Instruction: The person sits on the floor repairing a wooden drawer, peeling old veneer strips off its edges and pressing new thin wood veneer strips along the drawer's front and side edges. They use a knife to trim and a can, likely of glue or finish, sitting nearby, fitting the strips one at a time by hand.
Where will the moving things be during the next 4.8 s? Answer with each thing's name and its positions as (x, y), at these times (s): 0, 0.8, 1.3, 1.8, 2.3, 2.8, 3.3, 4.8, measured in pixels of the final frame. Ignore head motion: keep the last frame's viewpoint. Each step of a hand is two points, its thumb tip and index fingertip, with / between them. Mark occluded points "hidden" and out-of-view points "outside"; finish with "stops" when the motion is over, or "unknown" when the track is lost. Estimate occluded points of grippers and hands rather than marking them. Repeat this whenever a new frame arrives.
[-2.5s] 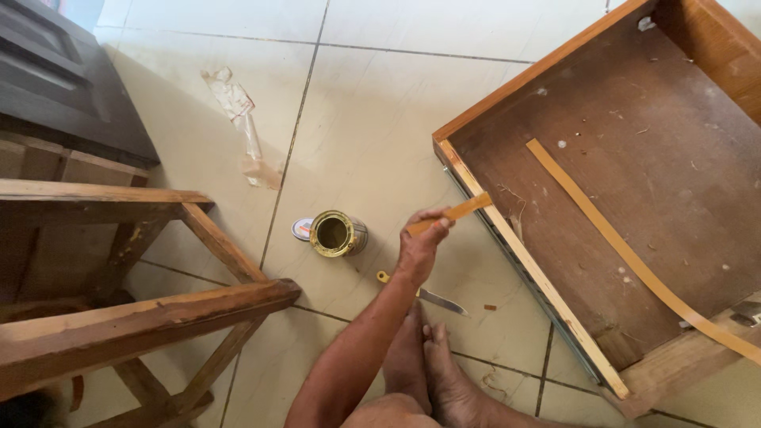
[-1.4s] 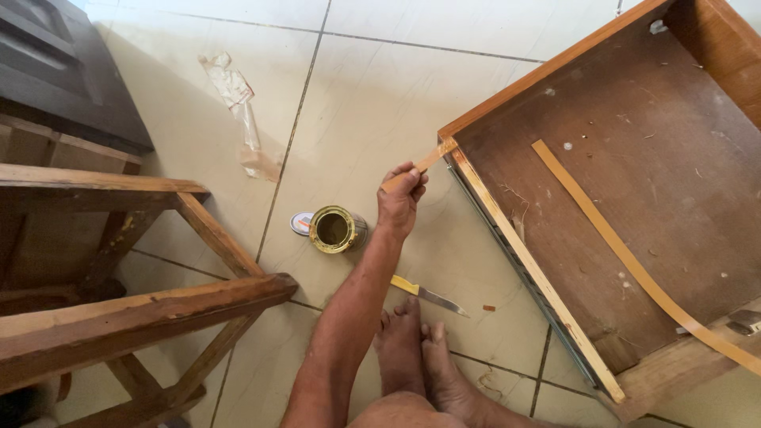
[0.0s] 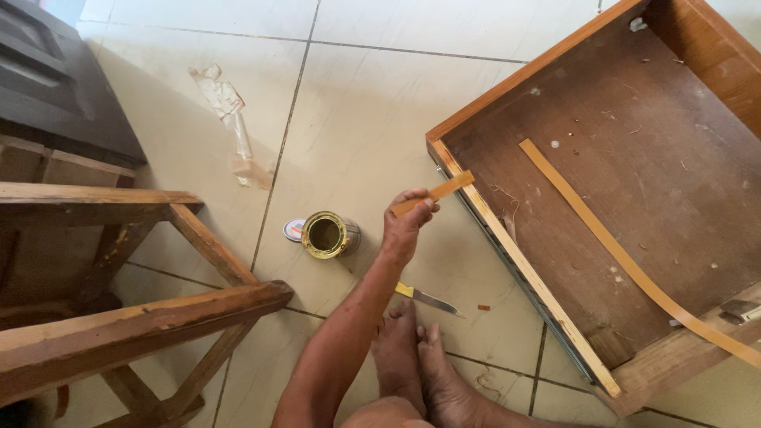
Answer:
short veneer strip used as glue spreader: (434, 194) (443, 189) (452, 210) (432, 191) (428, 180) (450, 205) (456, 230) (304, 238)
left hand: (425, 200)/(424, 192) (446, 206)/(449, 197) (453, 224)/(462, 211) (432, 210)/(437, 194) (427, 200)/(434, 185) (443, 227)/(453, 214) (448, 247)/(463, 237) (304, 238)/(303, 229)
right hand: (443, 339)/(431, 343) (439, 339)/(426, 345) (440, 337)/(427, 343) (440, 337)/(427, 344) (442, 335)/(429, 343) (443, 337)/(429, 345) (449, 335)/(434, 344) (420, 309)/(392, 308)

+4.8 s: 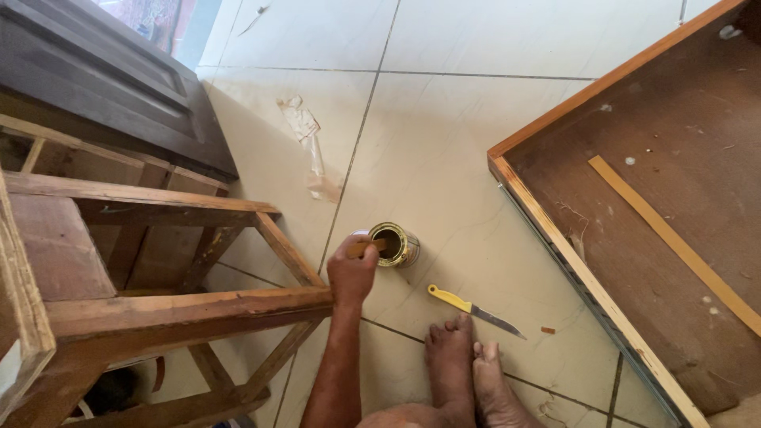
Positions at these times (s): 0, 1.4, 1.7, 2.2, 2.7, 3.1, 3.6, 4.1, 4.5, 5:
short veneer strip used as glue spreader: (369, 247) (491, 220) (502, 218) (509, 235) (526, 264) (533, 278) (485, 205) (518, 261) (499, 219) (523, 261)
left hand: (369, 247)/(368, 239) (493, 229)/(490, 225) (502, 232)/(499, 226) (509, 248)/(505, 239) (524, 279)/(522, 271) (530, 294)/(529, 285) (489, 219)/(485, 205) (515, 278)/(515, 265) (499, 234)/(498, 224) (520, 278)/(521, 266)
right hand: (478, 327)/(449, 324) (512, 347)/(465, 335) (512, 347)/(465, 335) (520, 352)/(474, 339) (527, 357)/(481, 342) (529, 359)/(483, 344) (531, 359)/(486, 344) stops

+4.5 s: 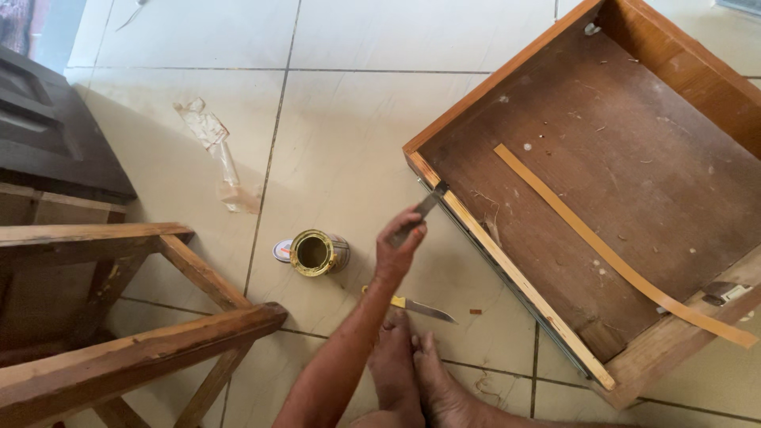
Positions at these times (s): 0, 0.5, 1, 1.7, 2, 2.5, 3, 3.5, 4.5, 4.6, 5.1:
short veneer strip used as glue spreader: (420, 212) (446, 250) (450, 256) (417, 214) (435, 228) (415, 207) (404, 263) (296, 262) (279, 279) (309, 278) (436, 245)
left hand: (421, 227)/(419, 217) (444, 267)/(444, 255) (447, 272)/(447, 261) (421, 230)/(418, 219) (437, 241)/(436, 229) (419, 220)/(414, 208) (396, 278)/(394, 262) (298, 266)/(295, 252) (280, 276)/(284, 270) (302, 282)/(304, 272) (436, 252)/(437, 243)
right hand: (463, 341)/(424, 335) (463, 344)/(424, 337) (460, 342)/(422, 337) (454, 339)/(417, 336) (459, 340)/(422, 337) (460, 341)/(423, 338) (430, 323)/(398, 323) (425, 327)/(393, 333) (428, 323)/(388, 324) (427, 324)/(388, 325) (435, 339)/(391, 336)

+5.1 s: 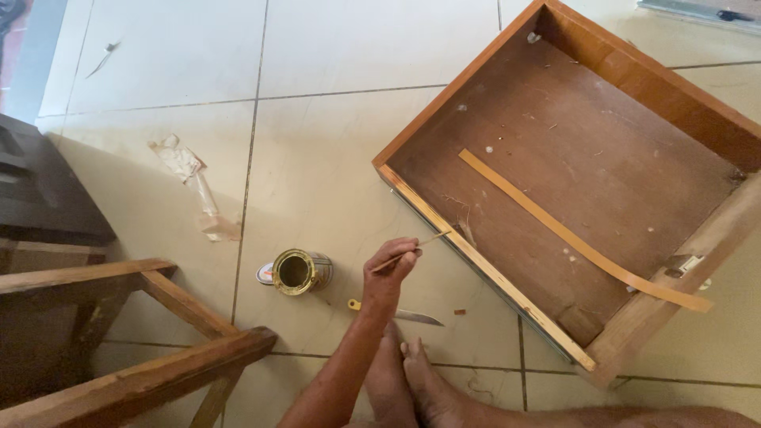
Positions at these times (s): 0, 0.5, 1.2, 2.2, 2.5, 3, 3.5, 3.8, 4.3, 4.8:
short veneer strip used as glue spreader: (411, 250) (431, 266) (459, 295) (467, 289) (431, 255) (457, 272) (455, 271) (396, 207) (438, 258) (403, 210)
left hand: (412, 257)/(412, 248) (442, 275)/(437, 266) (465, 312)/(466, 295) (454, 328)/(463, 300) (424, 274)/(426, 255) (450, 290)/(453, 267) (447, 287)/(450, 265) (391, 223)/(390, 206) (428, 276)/(433, 257) (398, 224)/(399, 209)
right hand: (417, 339)/(377, 343) (430, 338)/(402, 347) (419, 330)/(406, 348) (448, 345)/(435, 356) (446, 343)/(434, 354) (448, 343)/(436, 353) (444, 342)/(432, 351) (431, 338)/(420, 348) (426, 336)/(416, 346) (434, 337)/(423, 345)

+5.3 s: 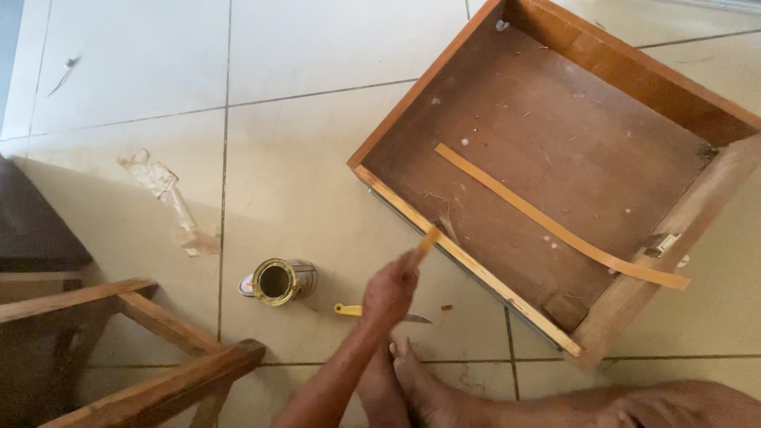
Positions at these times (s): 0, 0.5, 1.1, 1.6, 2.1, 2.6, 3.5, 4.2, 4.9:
short veneer strip used as glue spreader: (421, 250) (446, 274) (458, 286) (439, 292) (260, 291) (264, 280) (254, 308) (269, 305) (417, 263)
wooden drawer: (535, 170) (535, 170) (535, 170) (535, 170) (535, 170) (535, 170) (501, 150) (500, 150) (514, 147)
left hand: (414, 268)/(412, 248) (441, 288)/(439, 268) (449, 301)/(448, 286) (428, 302)/(435, 313) (252, 310)/(248, 304) (247, 283)/(251, 285) (257, 326)/(248, 314) (266, 325)/(278, 328) (408, 275)/(408, 271)
right hand: (427, 332)/(416, 341) (391, 312)/(378, 320) (387, 311)/(372, 319) (426, 345)/(406, 350) (383, 326)/(362, 335) (395, 325)/(376, 332) (407, 335)/(381, 344) (400, 329)/(367, 336) (399, 342)/(360, 352)

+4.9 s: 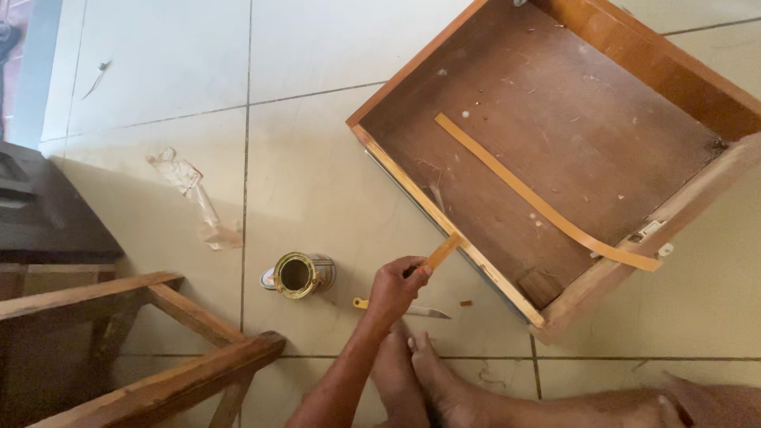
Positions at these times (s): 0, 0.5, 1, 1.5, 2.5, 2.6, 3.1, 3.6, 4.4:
short veneer strip used as glue spreader: (436, 258) (450, 272) (469, 289) (423, 241) (461, 278) (474, 293) (480, 295) (470, 284) (444, 256)
left hand: (427, 270)/(427, 265) (441, 282)/(441, 278) (460, 300)/(460, 296) (416, 255)/(415, 249) (453, 290)/(452, 289) (464, 304)/(462, 301) (469, 306)/(467, 303) (469, 302)/(466, 302) (439, 268)/(436, 271)
right hand: (419, 335)/(379, 345) (422, 334)/(379, 346) (408, 384)/(389, 337) (418, 357)/(387, 339) (408, 329)/(389, 343) (405, 321)/(390, 337) (398, 307)/(389, 320) (397, 304)/(391, 318) (409, 317)/(399, 326)

